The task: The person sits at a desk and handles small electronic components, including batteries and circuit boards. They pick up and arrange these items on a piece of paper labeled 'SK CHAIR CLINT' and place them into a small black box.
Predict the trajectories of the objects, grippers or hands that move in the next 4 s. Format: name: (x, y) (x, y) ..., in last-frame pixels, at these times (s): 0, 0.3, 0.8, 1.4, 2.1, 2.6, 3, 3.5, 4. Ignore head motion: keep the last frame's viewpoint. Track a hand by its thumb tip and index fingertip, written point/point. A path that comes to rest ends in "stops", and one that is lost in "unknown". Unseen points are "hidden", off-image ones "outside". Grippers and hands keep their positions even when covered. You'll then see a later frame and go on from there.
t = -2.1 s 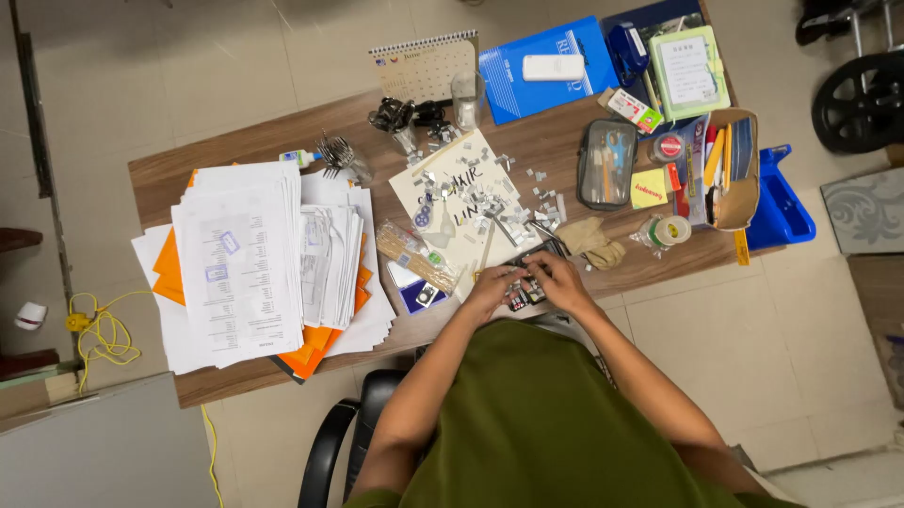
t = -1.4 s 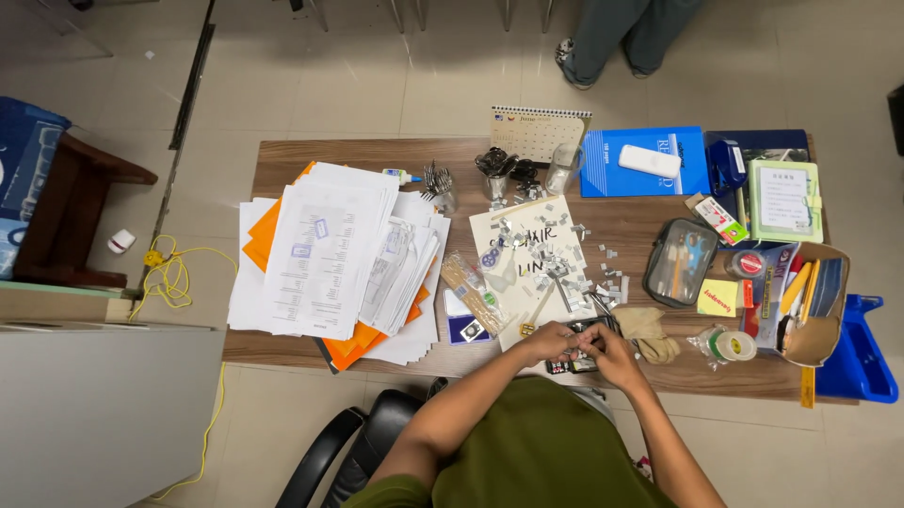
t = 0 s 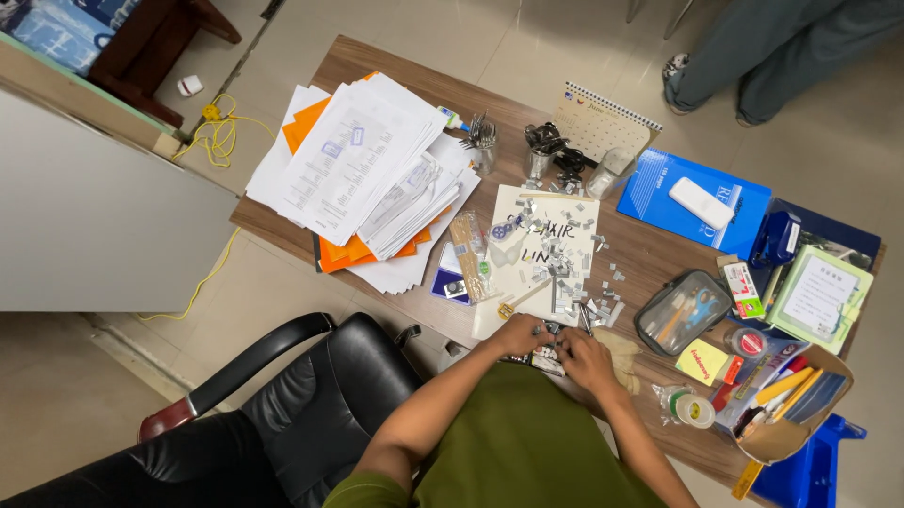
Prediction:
left hand: (553, 338)/(545, 342) (558, 337)/(559, 337) (553, 338)/(556, 340) (559, 339)/(558, 339) (553, 342)/(552, 337) (559, 340)/(553, 344) (559, 335)/(552, 341) (571, 335)/(559, 350) (551, 339)/(557, 336)
right hand: (560, 348)/(561, 340) (554, 345)/(555, 328) (551, 347)/(559, 337) (569, 344)/(565, 335) (574, 346)/(569, 336) (567, 346)/(568, 337) (579, 346)/(574, 333) (567, 342)/(568, 334) (574, 342)/(575, 330)

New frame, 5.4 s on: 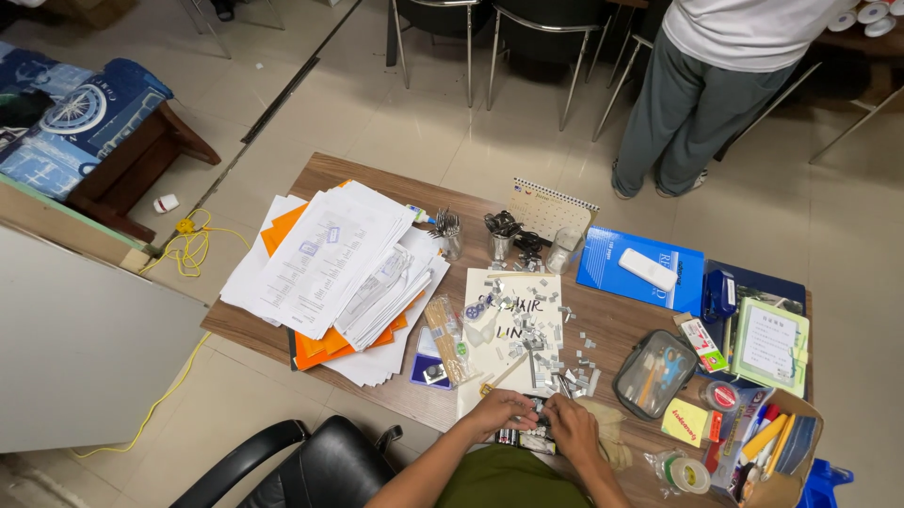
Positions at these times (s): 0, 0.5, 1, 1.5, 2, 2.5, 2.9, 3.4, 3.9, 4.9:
right hand: (545, 409)/(551, 406) (542, 412)/(541, 401) (529, 423)/(532, 408) (544, 408)/(543, 402) (545, 410)/(545, 404) (535, 419)/(533, 409) (536, 419)/(537, 407) (542, 416)/(547, 404) (538, 419)/(542, 407) (535, 425)/(541, 420)

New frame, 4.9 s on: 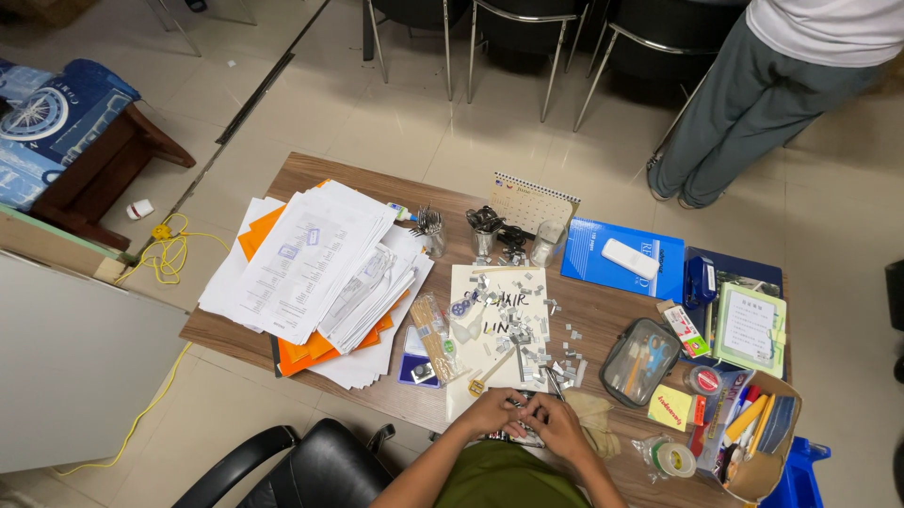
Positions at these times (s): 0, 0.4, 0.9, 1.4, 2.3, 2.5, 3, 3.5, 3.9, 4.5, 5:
left hand: (524, 411)/(526, 407) (510, 415)/(523, 406) (521, 416)/(530, 410) (516, 415)/(523, 407) (519, 417)/(523, 414) (524, 416)/(522, 414) (522, 371)/(527, 369) (530, 360)/(529, 314) (533, 348)/(540, 311) (531, 352)/(538, 319) (534, 352)/(539, 323)
right hand: (524, 418)/(530, 412) (535, 415)/(537, 407) (521, 421)/(524, 410) (534, 416)/(537, 408) (535, 421)/(537, 411) (536, 418)/(538, 411) (564, 367)/(579, 355) (551, 358)/(562, 335) (540, 346)/(556, 315) (535, 341)/(544, 318) (531, 351)/(539, 321)

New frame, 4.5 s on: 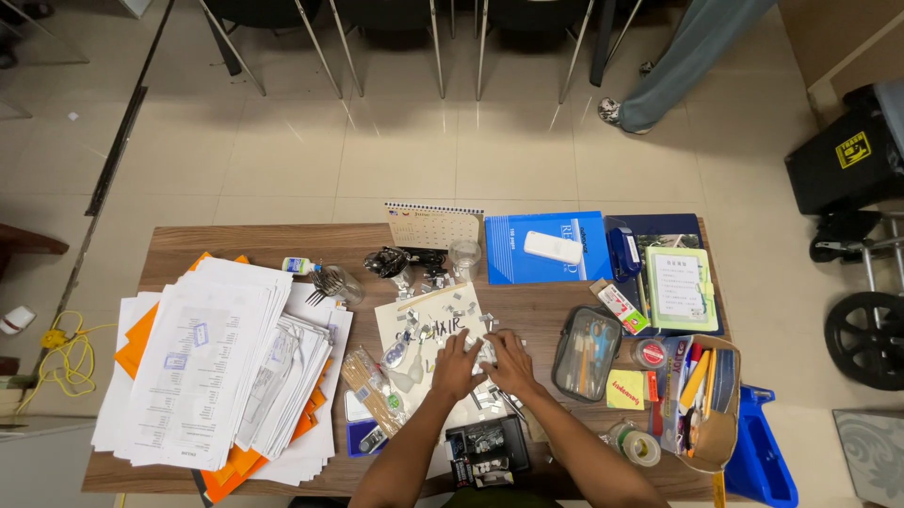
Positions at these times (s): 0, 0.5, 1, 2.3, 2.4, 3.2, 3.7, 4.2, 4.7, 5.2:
bunch of small silver metal pieces: (483, 354) (483, 352) (483, 356) (475, 360) (475, 360) (454, 356) (453, 357) (460, 355) (468, 369) (460, 401)
left hand: (483, 379)/(480, 341) (486, 377)/(482, 344) (477, 378)/(481, 351) (468, 372)/(469, 355) (468, 372)/(470, 356) (452, 360)/(450, 352) (451, 349)/(446, 347) (448, 334)/(449, 349) (462, 348)/(477, 350) (453, 382)/(460, 382)
right hand: (484, 366)/(486, 338) (483, 379)/(482, 343) (497, 362)/(486, 348) (483, 370)/(476, 355) (483, 369)/(477, 355) (487, 360)/(482, 353) (483, 366)/(482, 362) (483, 348)/(483, 344) (464, 386)/(466, 372) (468, 409)/(457, 401)

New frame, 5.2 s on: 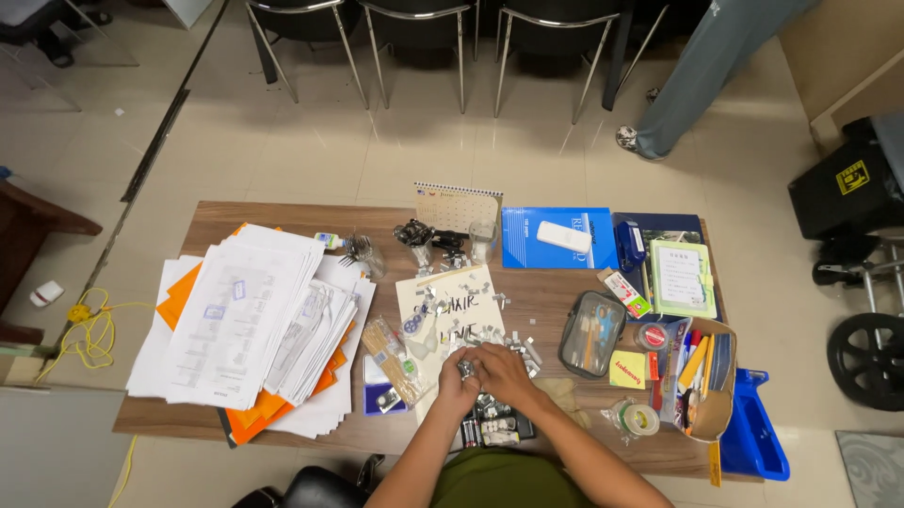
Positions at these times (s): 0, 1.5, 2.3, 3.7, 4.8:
bunch of small silver metal pieces: (468, 370) (471, 407) (488, 399) (481, 397) (465, 394)
left hand: (463, 349)/(469, 350) (466, 383)/(480, 381) (484, 382)/(496, 379) (478, 378)/(489, 377) (463, 376)/(471, 381)
right hand: (477, 362)/(468, 354) (486, 409)/(487, 397) (499, 399)/(492, 387) (499, 403)/(492, 387) (496, 415)/(500, 410)

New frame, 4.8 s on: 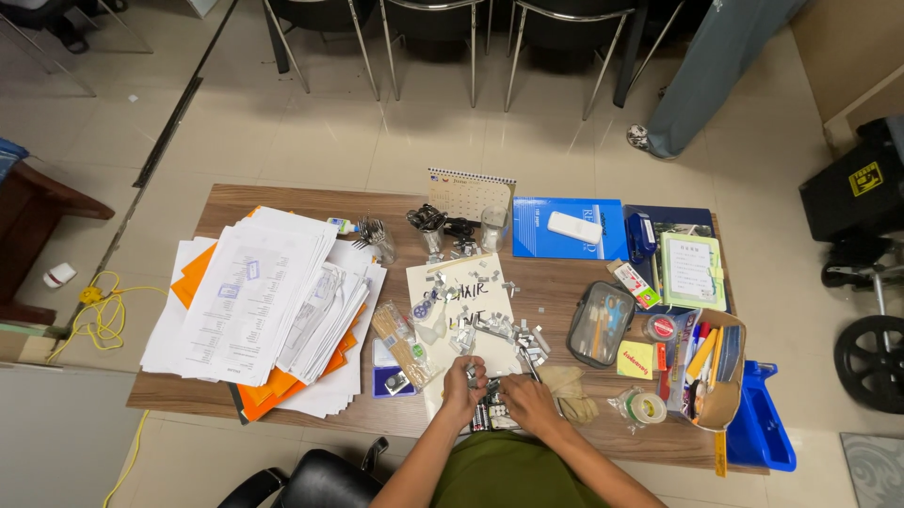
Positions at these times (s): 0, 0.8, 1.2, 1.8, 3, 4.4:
bunch of small silver metal pieces: (472, 375) (493, 391) (492, 389) (476, 372) (488, 391) (490, 387)
left hand: (470, 359)/(478, 363) (489, 362)/(513, 380) (489, 361)/(503, 384) (482, 357)/(486, 372) (491, 373)/(503, 383) (500, 391)/(496, 387)
right hand: (502, 396)/(506, 392) (496, 380)/(500, 369) (498, 384)/(499, 378) (504, 383)/(506, 381) stops

